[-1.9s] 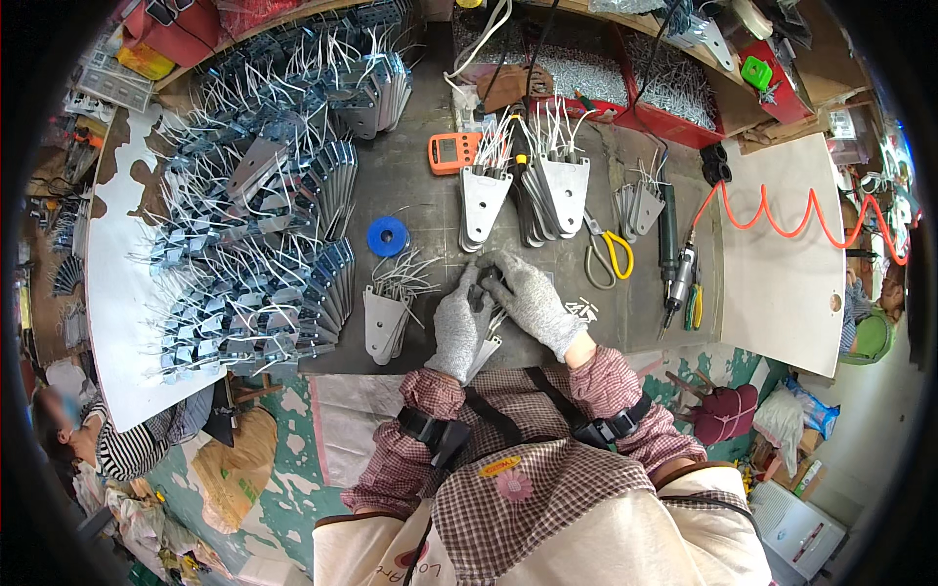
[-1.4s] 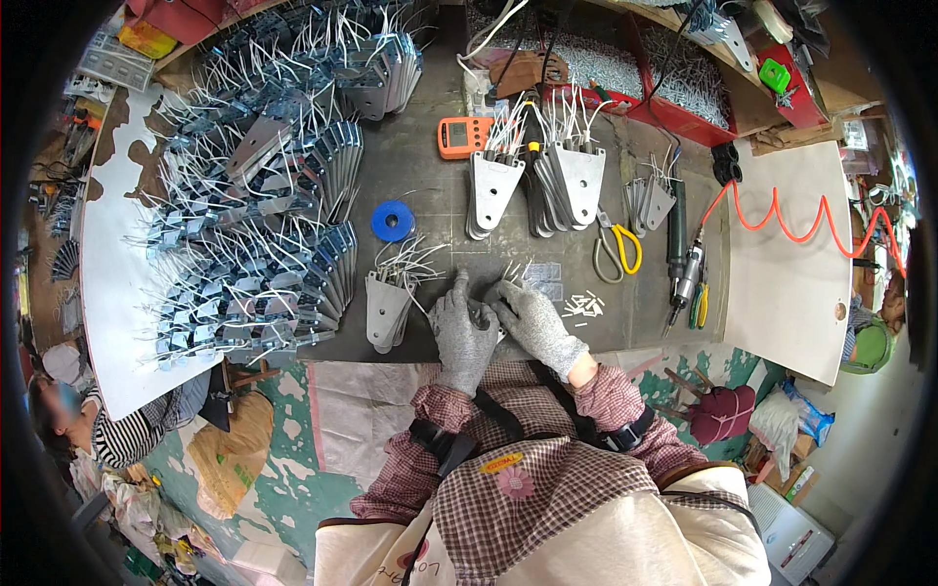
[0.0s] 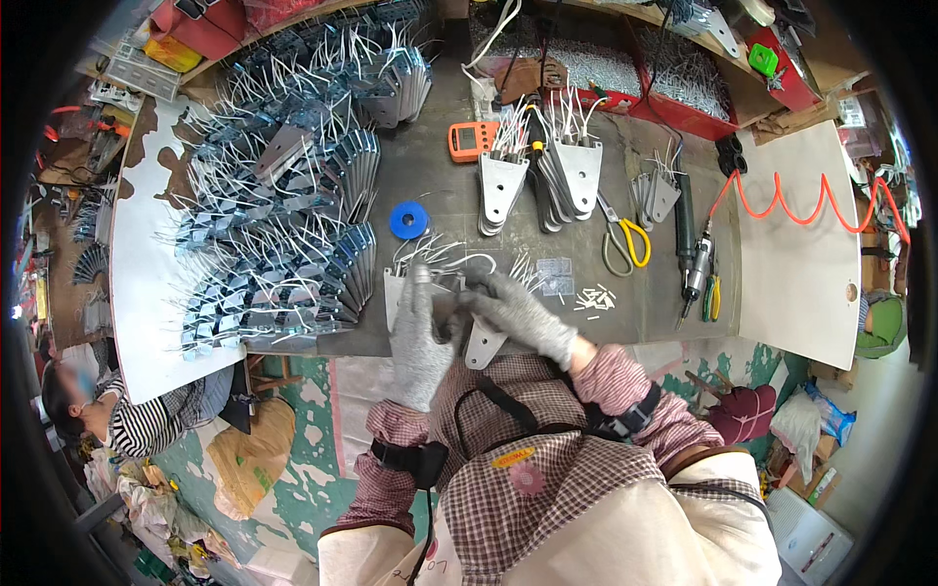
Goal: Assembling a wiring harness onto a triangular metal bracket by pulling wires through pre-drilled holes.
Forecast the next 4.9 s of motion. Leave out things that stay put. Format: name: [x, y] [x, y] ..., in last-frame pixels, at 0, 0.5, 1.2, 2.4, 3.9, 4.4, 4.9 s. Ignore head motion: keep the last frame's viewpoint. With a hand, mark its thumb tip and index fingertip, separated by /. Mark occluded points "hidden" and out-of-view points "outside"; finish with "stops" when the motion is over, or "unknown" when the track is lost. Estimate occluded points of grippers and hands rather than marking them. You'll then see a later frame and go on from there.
triangular metal bracket with white wires: [444, 308] [487, 323] hidden hidden hidden [505, 329] [505, 329]
left hand: [448, 318]/[415, 266] [505, 342]/[460, 288] [523, 299]/[513, 274] [525, 284]/[523, 283] [507, 317]/[493, 279] [517, 262]/[512, 256] [517, 262]/[512, 256]
right hand: [464, 299]/[460, 285] [501, 288]/[490, 271] [584, 275]/[587, 269] [545, 265]/[545, 251] [516, 309]/[509, 297] [581, 293]/[582, 280] [555, 264]/[552, 259]

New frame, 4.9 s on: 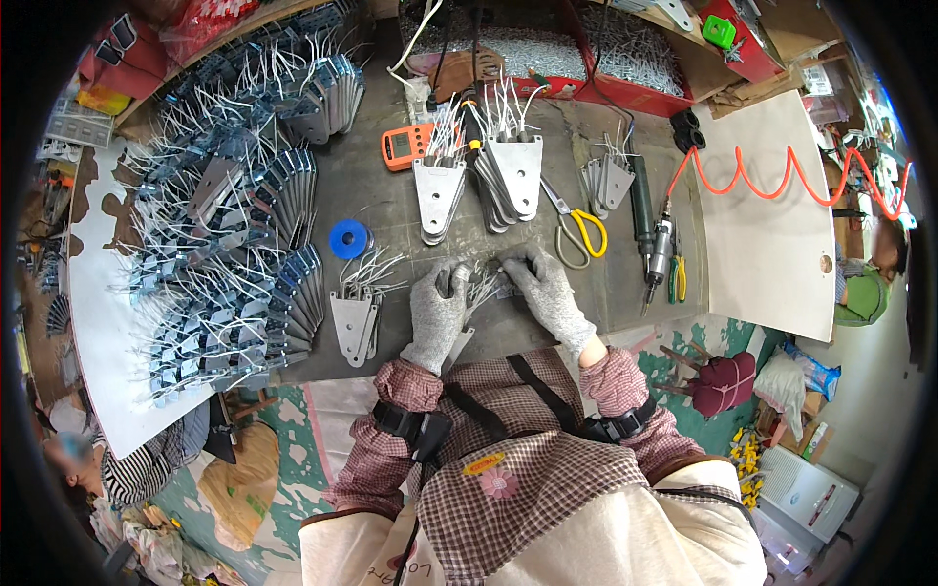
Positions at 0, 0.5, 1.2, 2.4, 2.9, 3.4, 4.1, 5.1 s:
triangular metal bracket with white wires: [350, 322] [350, 322] [350, 322] [350, 322] [350, 322] [433, 345] [453, 349] [453, 349]
left hand: [469, 269]/[464, 261] [464, 276]/[458, 269] [465, 275]/[464, 269] [458, 316]/[431, 279] [458, 317]/[419, 276] [432, 344]/[384, 303] [477, 285]/[473, 277] [478, 279]/[477, 285]
right hand: [509, 267]/[505, 261] [486, 255]/[484, 238] [483, 254]/[480, 236] [462, 305]/[456, 294] [471, 290]/[463, 283] [432, 291]/[434, 294] [542, 293]/[547, 285] [483, 265]/[486, 248]

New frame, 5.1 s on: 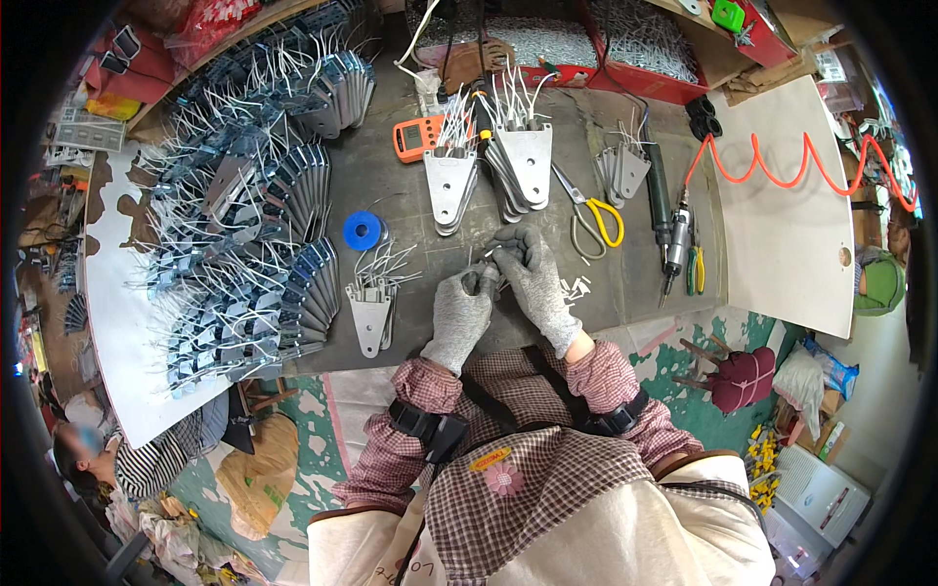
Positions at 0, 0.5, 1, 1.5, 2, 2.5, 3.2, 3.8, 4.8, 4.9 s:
left hand: [493, 269]/[491, 276] [490, 279]/[483, 264] [483, 312]/[460, 272] [482, 321]/[451, 269] [471, 256]/[460, 245] [469, 254]/[470, 255] [474, 263]/[473, 259] [476, 266]/[469, 257] [479, 322]/[441, 280] [480, 323]/[442, 279]
right hand: [497, 255]/[499, 238] [495, 261]/[491, 242] [491, 302]/[485, 285] [484, 310]/[477, 304] [580, 262]/[587, 247] [586, 259]/[591, 252] [483, 242]/[481, 232] [480, 243]/[478, 228] [471, 304]/[462, 298] [471, 306]/[461, 300]

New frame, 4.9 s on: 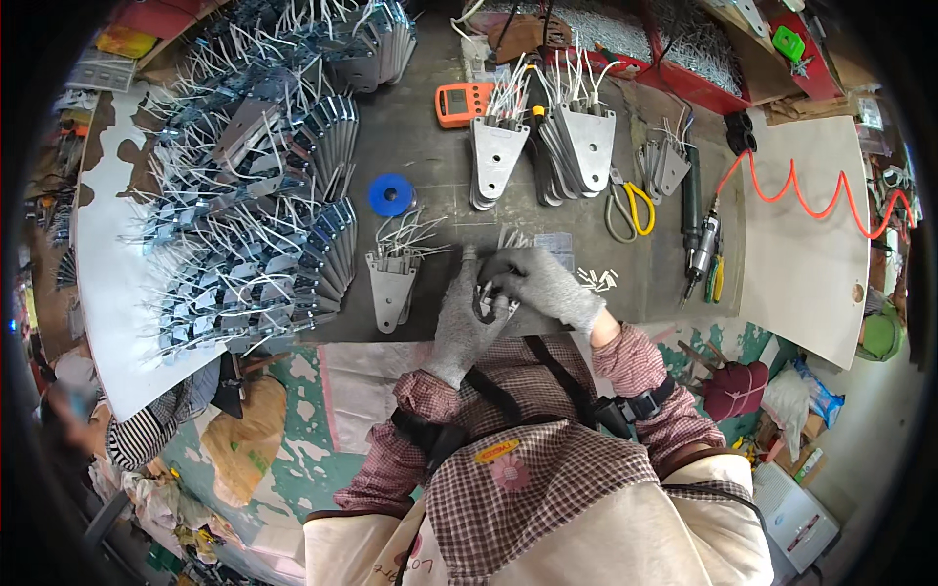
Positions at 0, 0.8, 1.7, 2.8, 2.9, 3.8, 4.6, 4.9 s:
triangular metal bracket with white wires: [390, 293] [493, 311] hidden hidden hidden hidden hidden hidden
left hand: [506, 300]/[471, 250] [503, 325]/[479, 277] [537, 258]/[536, 255] [534, 258]/[518, 246] [527, 265]/[512, 238] [516, 288]/[494, 234] [511, 313]/[490, 252] [511, 315]/[495, 255]
right hand: [500, 282]/[489, 274] [532, 209]/[535, 206] [580, 255]/[583, 247] [546, 247]/[541, 227] [545, 249]/[540, 230] [534, 274]/[528, 256] [518, 285]/[512, 271] [520, 283]/[511, 272]

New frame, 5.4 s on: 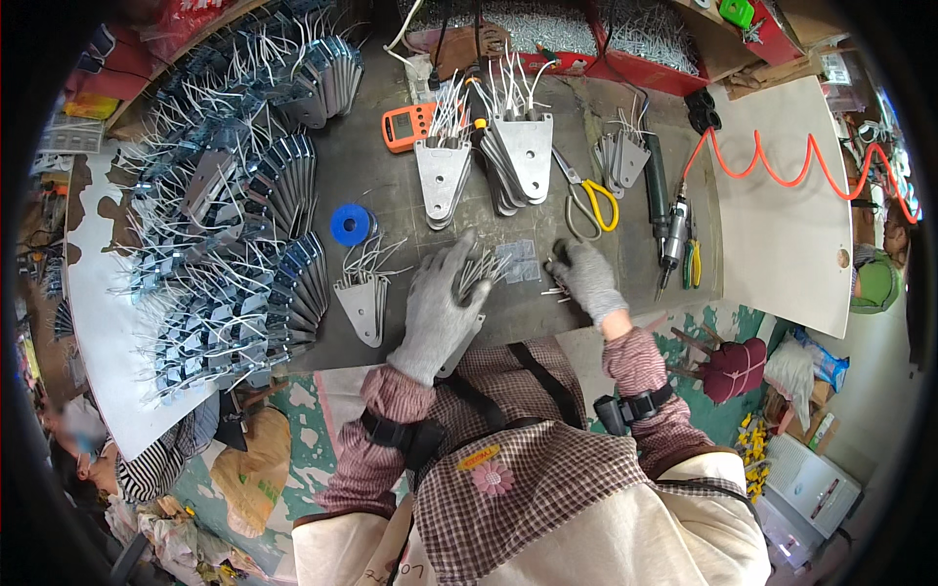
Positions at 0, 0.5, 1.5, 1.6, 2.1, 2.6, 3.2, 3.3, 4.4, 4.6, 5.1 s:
triangular metal bracket with white wires: [359, 306] [359, 306] [359, 306] [359, 306] [359, 306] [359, 306] [359, 306] [359, 306] [444, 334] [463, 334] hidden
left hand: [484, 284]/[470, 236] [484, 254]/[485, 254] [482, 266]/[480, 263] [482, 266]/[479, 262] [473, 285]/[446, 250] [460, 302]/[433, 263] [471, 349]/[431, 287] [471, 351]/[431, 288] [453, 338]/[394, 289] [476, 348]/[431, 293] [492, 285]/[472, 248]
right hand: [553, 263]/[564, 254] [511, 249]/[506, 242] [477, 246]/[477, 227] [477, 249]/[477, 231] [478, 263]/[468, 242] [469, 292]/[461, 282] [523, 247]/[522, 235] [516, 270]/[517, 261] [434, 292]/[424, 276] [456, 256]/[454, 241] [562, 276]/[569, 270]

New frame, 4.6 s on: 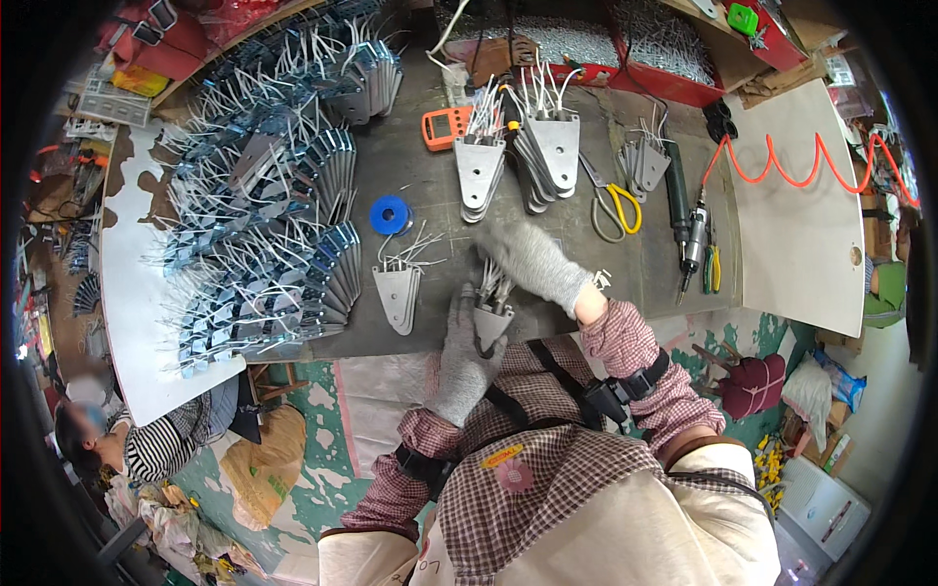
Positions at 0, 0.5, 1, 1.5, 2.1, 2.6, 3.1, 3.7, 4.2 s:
left hand: [501, 340]/[460, 285] [518, 276]/[500, 242] [517, 267]/[517, 252] [518, 263]/[521, 263] [519, 263]/[522, 266] [520, 266]/[513, 250] [502, 306]/[474, 261] [505, 296]/[481, 249] [509, 295]/[491, 243]
right hand: [485, 250]/[483, 236] [584, 277]/[591, 271] [581, 272]/[585, 260] [533, 243]/[532, 225] [530, 239]/[529, 221] [523, 249]/[518, 228] [509, 282]/[502, 264] [517, 272]/[511, 251] [522, 266]/[516, 250]

